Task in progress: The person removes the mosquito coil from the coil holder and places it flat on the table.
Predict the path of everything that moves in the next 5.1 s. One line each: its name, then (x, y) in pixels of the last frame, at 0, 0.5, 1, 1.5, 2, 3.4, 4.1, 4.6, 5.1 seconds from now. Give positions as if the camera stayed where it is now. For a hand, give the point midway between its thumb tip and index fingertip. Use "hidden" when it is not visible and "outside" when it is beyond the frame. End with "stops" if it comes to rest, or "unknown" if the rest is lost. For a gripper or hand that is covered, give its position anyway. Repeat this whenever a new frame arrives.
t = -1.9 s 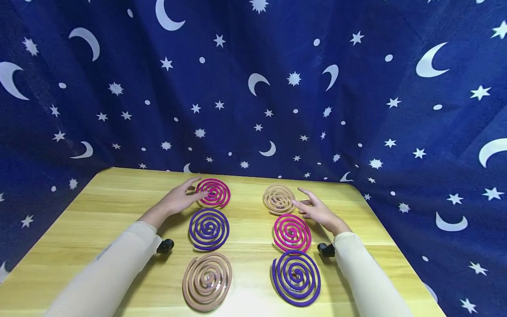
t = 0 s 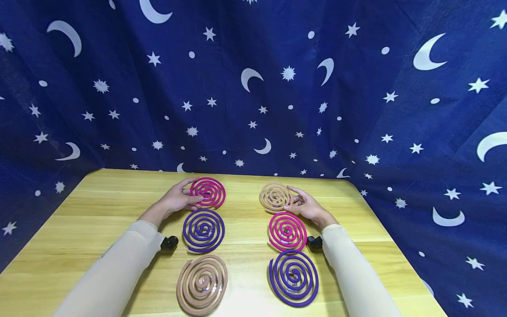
pink mosquito coil: (208, 193) (209, 191) (207, 189) (178, 181) (173, 191) (176, 194) stops
left hand: (204, 189) (204, 186) (201, 184) (170, 179) (168, 189) (170, 197) stops

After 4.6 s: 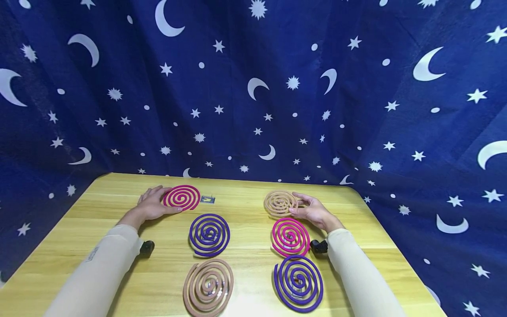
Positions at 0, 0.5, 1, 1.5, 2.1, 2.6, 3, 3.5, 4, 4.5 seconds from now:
tan mosquito coil: (280, 203) (281, 201) (286, 197) (295, 197) (305, 202) (308, 207) (309, 209) stops
right hand: (298, 204) (299, 202) (304, 200) (313, 199) (323, 204) (327, 208) (326, 210) (323, 214) stops

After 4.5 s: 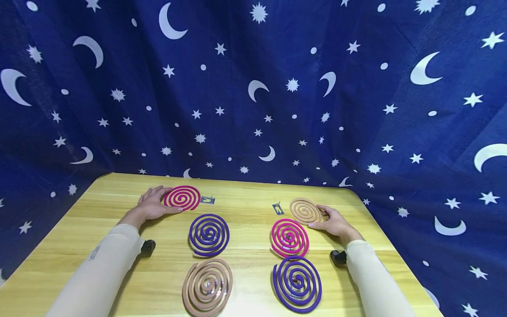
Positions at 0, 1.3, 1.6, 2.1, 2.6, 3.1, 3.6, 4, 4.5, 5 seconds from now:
left hand: (179, 200) (200, 188) (203, 201) (204, 217) (203, 225) (203, 230) stops

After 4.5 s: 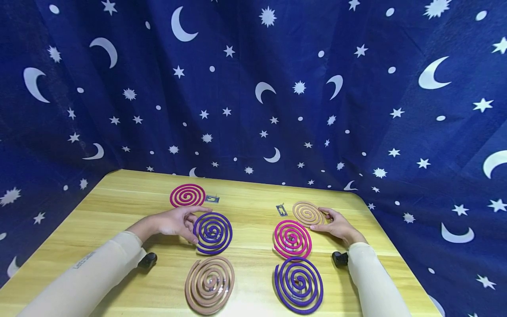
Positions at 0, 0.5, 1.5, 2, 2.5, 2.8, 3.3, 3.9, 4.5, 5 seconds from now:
purple mosquito coil: (212, 233) (212, 234) (215, 229) (214, 226) (211, 224) (210, 221) (204, 221) (191, 219) (181, 221) (180, 225)
left hand: (207, 229) (207, 229) (209, 225) (209, 222) (205, 220) (203, 217) (196, 217) (184, 216) (174, 217) (172, 221)

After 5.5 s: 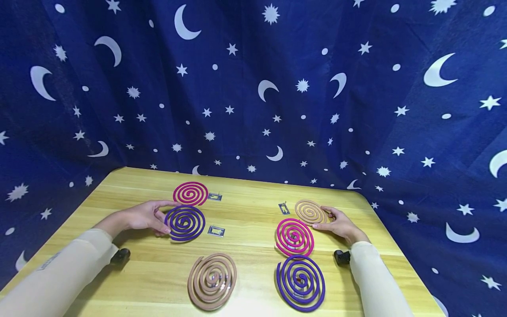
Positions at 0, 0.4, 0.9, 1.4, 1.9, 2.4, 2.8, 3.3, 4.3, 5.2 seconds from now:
right hand: (324, 219) (325, 219) (326, 219) (324, 219) (325, 219) (324, 219) (328, 217) (326, 218) (324, 219) (318, 233)

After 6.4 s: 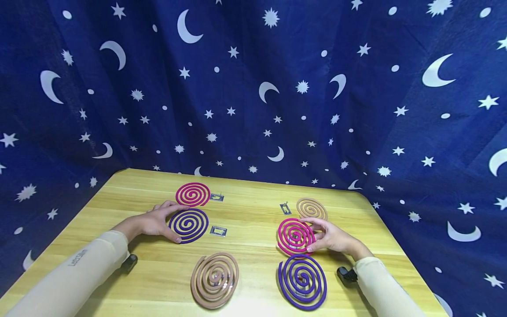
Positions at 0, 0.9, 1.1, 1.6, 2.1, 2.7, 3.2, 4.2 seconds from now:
pink mosquito coil: (296, 238) (296, 238) (295, 238) (295, 237) (297, 233) (307, 229) (316, 230) (324, 241)
right hand: (310, 238) (312, 237) (311, 237) (311, 236) (313, 232) (323, 229) (331, 231) (339, 241)

